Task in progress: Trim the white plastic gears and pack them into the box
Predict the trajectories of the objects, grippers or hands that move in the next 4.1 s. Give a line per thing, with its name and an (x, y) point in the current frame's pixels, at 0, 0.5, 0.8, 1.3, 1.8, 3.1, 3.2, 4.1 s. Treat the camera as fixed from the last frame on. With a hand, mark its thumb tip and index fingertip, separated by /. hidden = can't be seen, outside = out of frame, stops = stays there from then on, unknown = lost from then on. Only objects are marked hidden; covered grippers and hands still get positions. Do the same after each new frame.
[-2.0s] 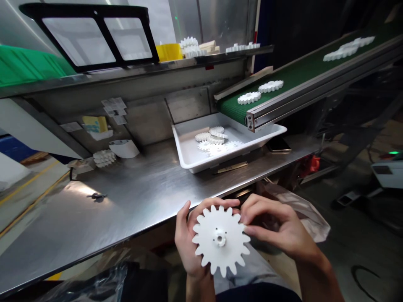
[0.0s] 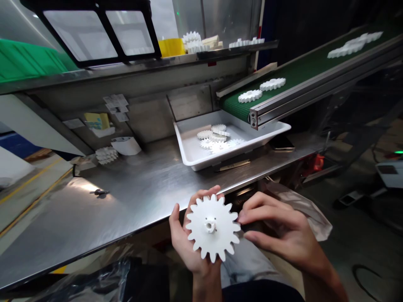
left hand: (181, 202)/(203, 196) (179, 202)/(201, 195) (181, 200)/(200, 193) (175, 208)/(200, 194) (182, 203)/(205, 194) (166, 217)/(193, 195) (167, 216)/(193, 196) (165, 225)/(189, 200)
right hand: (242, 232)/(239, 224) (237, 233)/(231, 226) (242, 224)/(239, 226) (238, 225)/(231, 220) (240, 222)/(235, 222) (237, 230)/(233, 227) (236, 229)/(231, 229) (231, 223)/(226, 195)

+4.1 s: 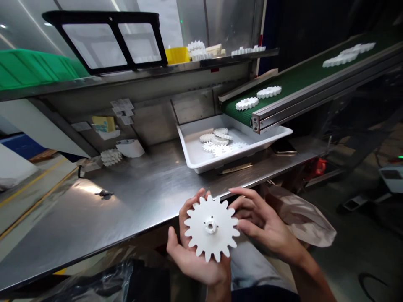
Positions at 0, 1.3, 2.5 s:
white plastic gear: (212, 227) (215, 217) (223, 222)
wooden-handled trimming knife: (237, 169) (233, 179) (257, 212)
left hand: (172, 225)/(195, 201) (191, 217)/(223, 195) (202, 218)/(232, 203)
right hand: (235, 225)/(231, 197) (232, 188)/(229, 180) (247, 214)/(240, 196)

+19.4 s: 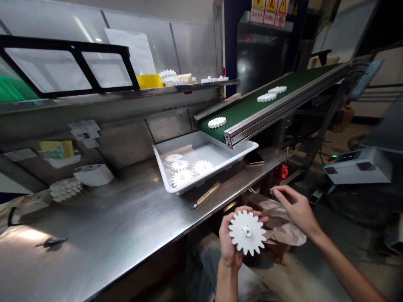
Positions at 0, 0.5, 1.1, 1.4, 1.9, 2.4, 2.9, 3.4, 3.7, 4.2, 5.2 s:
white plastic gear: (247, 233) (211, 238) (214, 230) (207, 240) (194, 263) (205, 265) (202, 259) (198, 258) (198, 260) (198, 263) (193, 259)
left hand: (231, 212)/(247, 210) (185, 226)/(199, 205) (183, 234)/(187, 211) (178, 236)/(181, 208) (158, 257)/(175, 234) (178, 240)/(199, 229) (176, 236)/(194, 223) (169, 241)/(185, 225) (168, 242)/(186, 225) (176, 235)/(191, 226) (163, 244)/(181, 227)
right hand: (275, 190)/(273, 191) (226, 245)/(213, 216) (224, 220)/(219, 204) (218, 231)/(214, 207) (215, 253)/(212, 237) (228, 255)/(225, 252) (223, 247)/(225, 247) (224, 237)/(227, 239) (220, 244)/(220, 241) (224, 251)/(221, 253) (217, 255)/(220, 254)

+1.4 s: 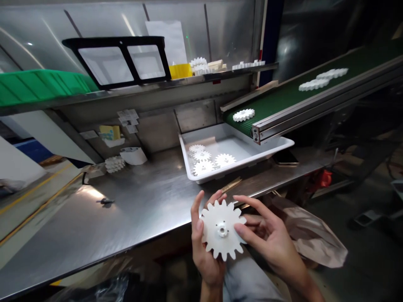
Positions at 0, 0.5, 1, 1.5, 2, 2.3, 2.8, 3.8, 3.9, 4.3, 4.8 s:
white plastic gear: (223, 230) (208, 247) (219, 252) (216, 245) (213, 243) (212, 245) (213, 248) (208, 243) (207, 241) (205, 240) (200, 241)
left hand: (196, 219)/(200, 194) (177, 232)/(193, 216) (196, 223)/(216, 217) (194, 218)/(211, 210) (188, 221)/(203, 211) (187, 222)/(204, 211) (194, 218)/(209, 213) (183, 222)/(199, 211) (182, 223)/(197, 211) (181, 222)/(197, 209) (172, 230)/(187, 211)
right hand: (235, 224)/(233, 200) (230, 244)/(228, 228) (244, 250)/(241, 246) (239, 241)/(241, 241) (241, 231)/(244, 234) (236, 237)/(236, 234) (240, 245)/(236, 246) (231, 246)/(235, 246) (231, 244)/(235, 244) (233, 234)/(228, 237) (226, 245)/(225, 245)

